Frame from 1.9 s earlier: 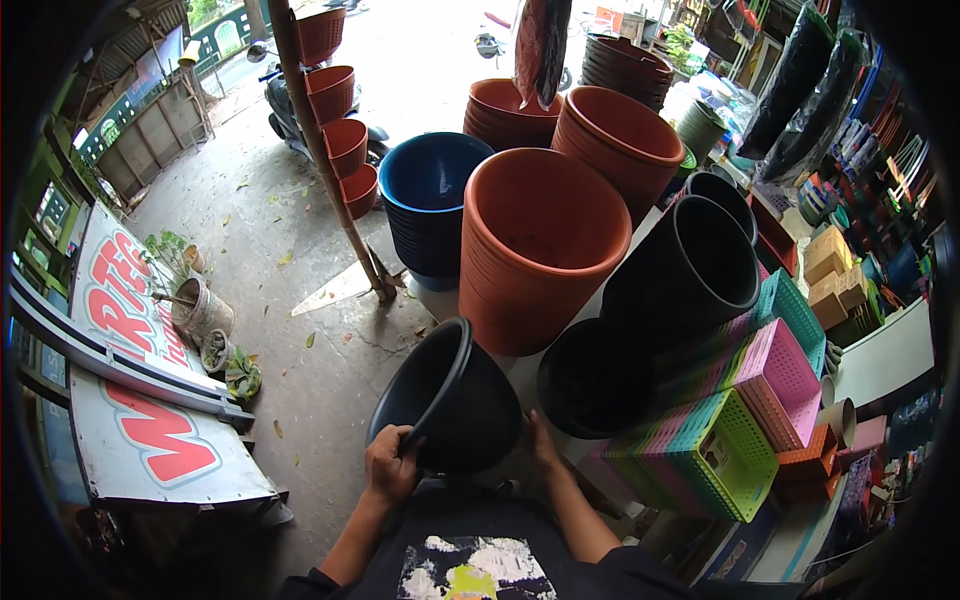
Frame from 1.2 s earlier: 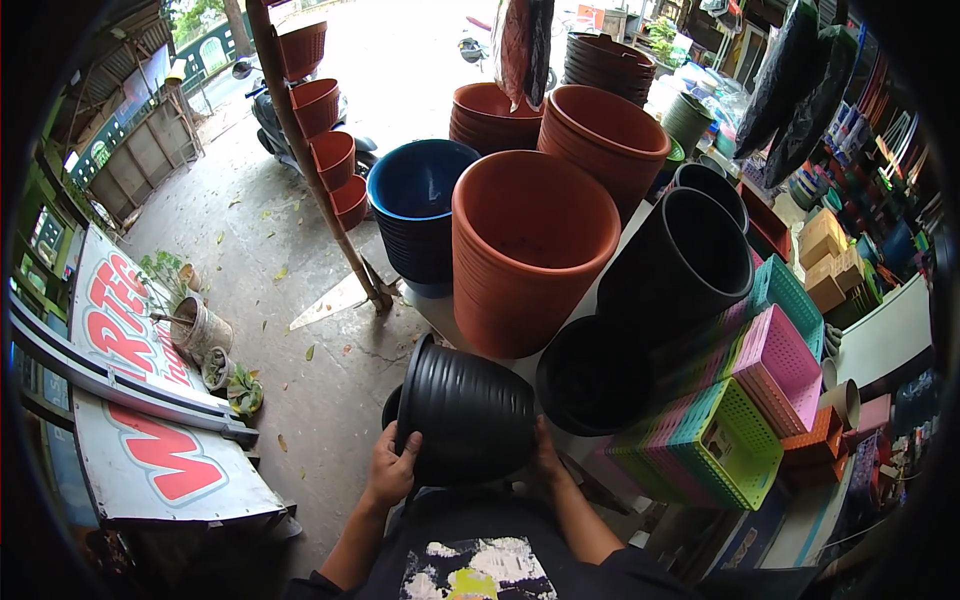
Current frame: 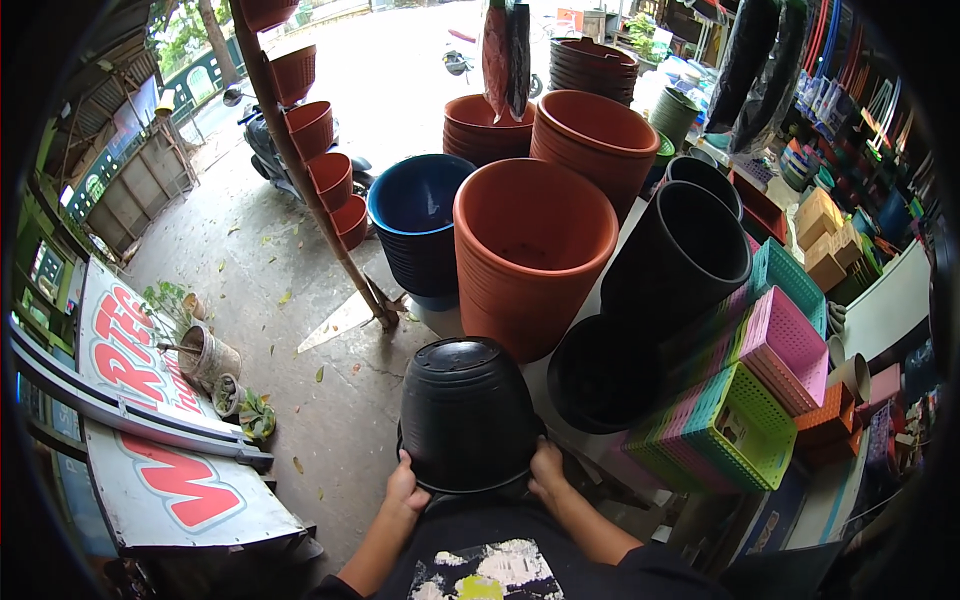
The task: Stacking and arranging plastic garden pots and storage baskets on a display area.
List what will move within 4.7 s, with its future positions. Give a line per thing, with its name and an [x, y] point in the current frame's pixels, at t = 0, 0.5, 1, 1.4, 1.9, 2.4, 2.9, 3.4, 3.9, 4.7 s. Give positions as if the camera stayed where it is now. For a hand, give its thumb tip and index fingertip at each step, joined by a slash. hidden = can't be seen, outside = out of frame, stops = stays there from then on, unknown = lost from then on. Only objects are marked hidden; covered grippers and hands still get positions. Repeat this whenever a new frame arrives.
black ribbed plastic pot: [468, 415] [451, 415] [434, 429] [428, 432] [449, 425] [461, 418] [514, 401] [609, 389] [626, 364] [607, 371]
left hand: [400, 447]/[428, 443] [428, 473]/[435, 456] [393, 456]/[411, 446] [363, 434]/[390, 427] [376, 413]/[397, 423] [396, 415]/[406, 414] [486, 483]/[485, 474] [530, 447]/[533, 400] [556, 376]/[549, 337] [551, 381]/[540, 351]
right hand: [540, 436]/[532, 432] [523, 422]/[535, 406] [471, 456]/[507, 407] [474, 463]/[499, 409] [534, 413]/[519, 406] [552, 401]/[525, 396] [600, 407]/[582, 396] [654, 450]/[675, 418] [658, 409]/[682, 399] [628, 416]/[652, 401]

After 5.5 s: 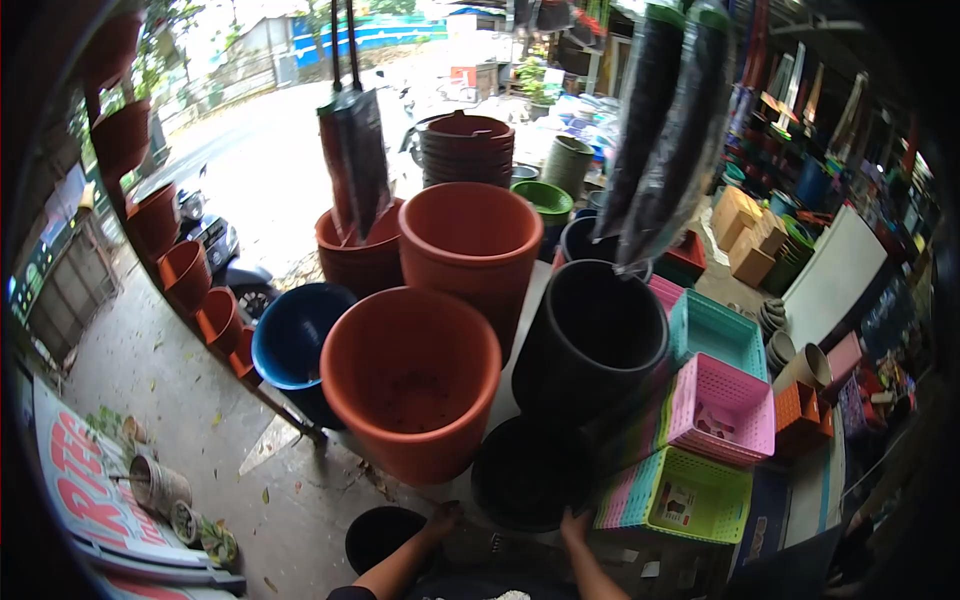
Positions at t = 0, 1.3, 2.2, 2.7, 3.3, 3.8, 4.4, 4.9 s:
black ribbed plastic pot: [386, 541] [412, 548] [408, 551] [413, 535] [431, 548] [426, 559] [421, 557] [433, 555]
left hand: [460, 506]/[454, 501] [385, 581]/[370, 574] [367, 572]/[351, 554] [339, 540]/[335, 527] [350, 573]/[322, 522] [346, 573]/[316, 526] [344, 569]/[318, 527] [362, 579]/[339, 536]
right hand: [561, 507]/[585, 501] [461, 556]/[474, 549] [458, 555]/[476, 534] [486, 546]/[491, 510] [525, 541]/[529, 494] [512, 548]/[505, 510] [504, 548]/[507, 510] [512, 553]/[520, 507]

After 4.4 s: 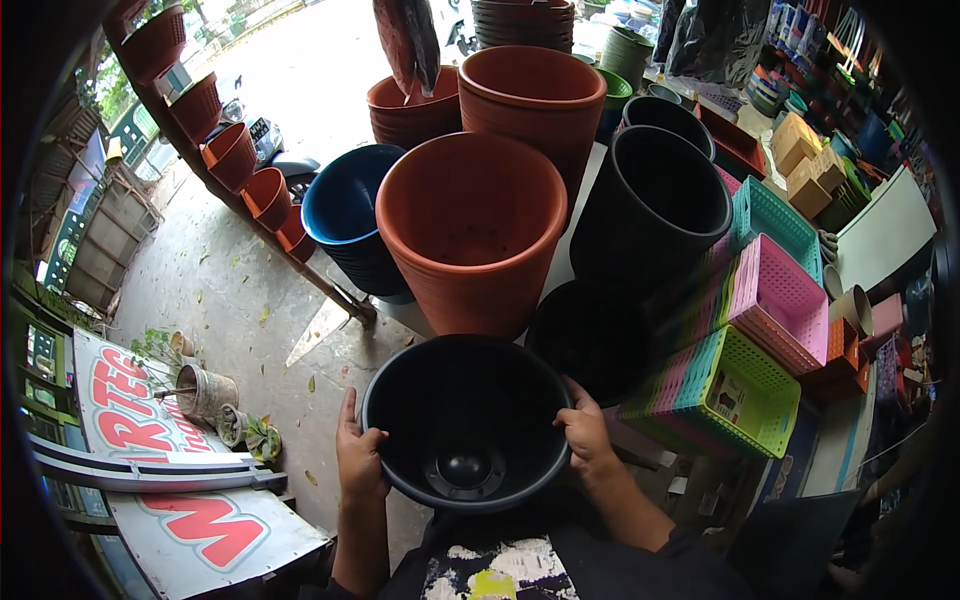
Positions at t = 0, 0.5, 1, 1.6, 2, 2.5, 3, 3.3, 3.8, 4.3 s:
black ribbed plastic pot: [466, 424] [479, 422] [474, 416] [465, 421] [470, 411] [473, 414] [456, 415] [444, 422] [426, 413] [432, 407]
left hand: [383, 434]/[359, 388] [400, 449]/[381, 400] [394, 456]/[364, 402] [393, 461]/[367, 406] [441, 492]/[445, 487] [454, 483]/[442, 484] [405, 458]/[413, 462] [378, 451]/[392, 442] [349, 445]/[372, 426] [358, 447]/[383, 433]
right hand: [555, 418]/[561, 377] [564, 423]/[577, 371] [572, 427]/[584, 368] [557, 417]/[565, 374] [560, 371]/[555, 346] [565, 395]/[523, 395] [544, 387]/[507, 388] [543, 386]/[513, 382] [507, 414]/[492, 426] [506, 411]/[492, 413]

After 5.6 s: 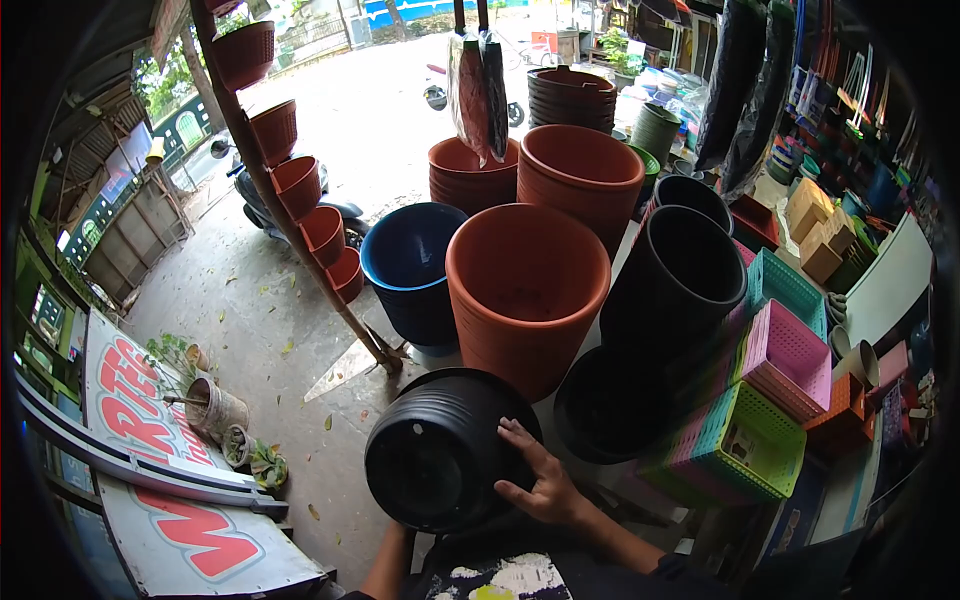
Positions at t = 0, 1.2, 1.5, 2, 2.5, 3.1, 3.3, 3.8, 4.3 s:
black ribbed plastic pot: [450, 450] [474, 451] [522, 454] [607, 442] [630, 400] [608, 406] [606, 405] [611, 405] [609, 416]
left hand: [396, 470]/[422, 458] [392, 448]/[415, 449] [480, 505]/[480, 486] [522, 502]/[543, 487] [565, 407]/[551, 369] [560, 413]/[552, 379] [558, 413]/[550, 379] [563, 409]/[554, 377] [517, 457]/[503, 442]
right hand: [497, 488]/[504, 432] [563, 436]/[548, 421] [623, 435]/[594, 426] [673, 482]/[700, 445] [666, 449]/[697, 427] [639, 446]/[665, 428] [637, 446]/[663, 427] [641, 447]/[667, 427] [622, 468]/[638, 467]

